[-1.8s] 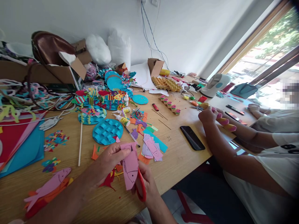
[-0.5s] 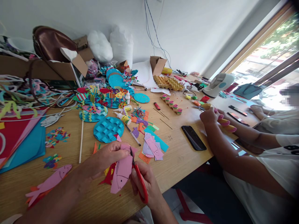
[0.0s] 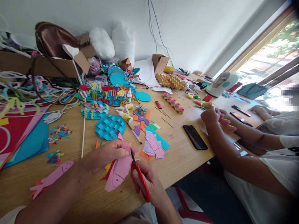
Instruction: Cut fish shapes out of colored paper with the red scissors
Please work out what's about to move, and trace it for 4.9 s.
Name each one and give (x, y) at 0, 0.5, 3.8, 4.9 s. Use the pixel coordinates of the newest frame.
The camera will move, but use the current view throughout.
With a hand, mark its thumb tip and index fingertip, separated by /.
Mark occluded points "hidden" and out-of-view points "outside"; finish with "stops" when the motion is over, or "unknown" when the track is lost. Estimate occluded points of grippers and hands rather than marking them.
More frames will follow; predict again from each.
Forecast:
red scissors: (140, 176) (141, 177) (130, 161) (132, 163)
pink paper with drawn fish: (120, 169) (118, 170) (111, 139) (113, 138)
left hand: (131, 154)/(132, 160) (132, 156)/(135, 161) (126, 135)/(125, 136) (127, 136)/(125, 137)
right hand: (130, 166)/(138, 184) (131, 167)/(141, 181) (124, 149)/(122, 165) (125, 151)/(124, 166)

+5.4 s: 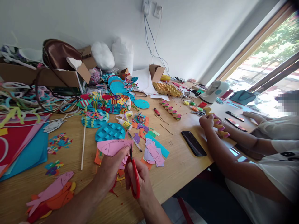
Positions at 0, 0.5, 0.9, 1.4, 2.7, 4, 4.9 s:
pink paper with drawn fish: (115, 147) (116, 145) (116, 144) (117, 141) (120, 141) (125, 138) (128, 139)
left hand: (130, 145)/(126, 146) (129, 145)/(127, 146) (128, 145)/(129, 147) (128, 145)/(128, 151) (130, 146)/(128, 151) (132, 148)/(131, 149) (132, 150)/(132, 154)
right hand: (129, 160)/(126, 176) (129, 161)/(128, 177) (129, 162)/(129, 178) (130, 163)/(130, 178) (132, 163)/(132, 179) (131, 165)/(132, 181) (129, 167)/(133, 182)

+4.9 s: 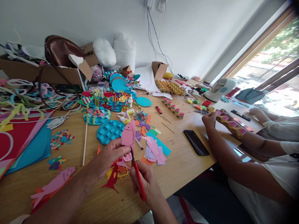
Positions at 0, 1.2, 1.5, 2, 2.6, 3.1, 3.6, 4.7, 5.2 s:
red scissors: (138, 175) (138, 176) (137, 176) (137, 177) (137, 175) (139, 175) (139, 175) (139, 175) (132, 184)
pink paper with drawn fish: (128, 136) (128, 140) (125, 141) (124, 139) (124, 140) (127, 146) (127, 147) (127, 148) (114, 135)
left hand: (132, 148)/(133, 151) (129, 144)/(131, 144) (129, 144)/(128, 145) (130, 143)/(129, 141) (131, 143)/(127, 145) (134, 147)/(130, 148) (135, 147)/(132, 148) (135, 148)/(134, 148) (126, 136)/(123, 135)
right hand: (129, 165)/(134, 179) (130, 168)/(139, 180) (126, 170)/(137, 182) (128, 168)/(130, 182) (131, 163)/(128, 177) (133, 162)/(128, 176) (134, 161)/(130, 177) (134, 163)/(129, 178) (129, 175)/(124, 196)

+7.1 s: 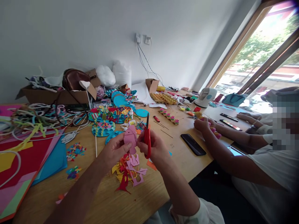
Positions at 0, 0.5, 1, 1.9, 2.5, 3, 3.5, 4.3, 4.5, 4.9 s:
red scissors: (148, 138) (145, 155) (142, 157) (141, 156) (141, 156) (142, 156) (143, 157) (145, 158) (146, 158) (148, 159)
pink paper with drawn fish: (130, 139) (124, 127) (125, 127) (126, 128) (126, 128) (127, 129) (128, 128) (129, 132) (130, 133) (131, 134)
left hand: (136, 144)/(137, 141) (132, 130)/(130, 133) (134, 131)/(131, 133) (135, 130)/(132, 132) (135, 131)/(133, 133) (135, 132)/(133, 134) (136, 132)/(135, 135) (136, 135)/(132, 138) (137, 136)/(133, 139) (139, 136)/(136, 141)
right hand: (136, 142)/(139, 139) (137, 150)/(143, 161) (133, 153)/(137, 161) (133, 150)/(140, 159) (134, 150)/(141, 160) (135, 150)/(143, 161) (135, 151)/(145, 161) (136, 149)/(142, 162) (138, 149)/(141, 163) (140, 150)/(140, 163)

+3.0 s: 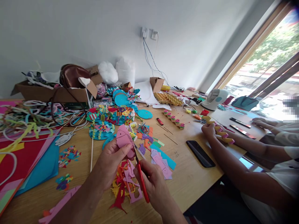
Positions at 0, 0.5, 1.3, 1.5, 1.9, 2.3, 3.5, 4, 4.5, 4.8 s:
red scissors: (141, 174) (143, 175) (146, 179) (147, 179) (148, 181) (150, 181) (151, 183) stops
pink paper with drawn fish: (125, 140) (126, 140) (127, 144) (128, 145) (130, 147) (131, 148) (136, 153) (136, 153) (135, 152) (135, 149)
left hand: (134, 145)/(132, 147) (136, 145)/(134, 148) (135, 148)/(131, 151) (136, 150)/(132, 152) (139, 150)/(135, 155) (140, 151)/(136, 157) (146, 153)/(142, 159) (147, 154)/(142, 159) (145, 153)/(139, 155) (144, 152)/(140, 152)
right hand: (134, 166)/(142, 180) (134, 167)/(144, 181) (135, 167)/(141, 182) (137, 167)/(140, 182) (139, 169)/(139, 183) (142, 169)/(141, 184) (144, 167)/(136, 178) (145, 167)/(136, 179) (146, 169)/(145, 184) (144, 170)/(145, 189)

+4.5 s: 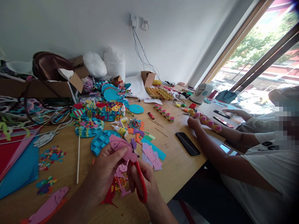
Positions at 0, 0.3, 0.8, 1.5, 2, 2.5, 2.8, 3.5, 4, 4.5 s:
left hand: (132, 148)/(127, 150) (131, 146)/(127, 147) (129, 146)/(127, 145) (129, 145)/(126, 142) (129, 144)/(126, 142) (130, 144)/(126, 144) (131, 145)/(127, 146) (133, 146)/(130, 146) stops
right hand: (133, 163)/(134, 178) (132, 164)/(134, 182) (125, 166)/(136, 182) (127, 168)/(134, 181) stops

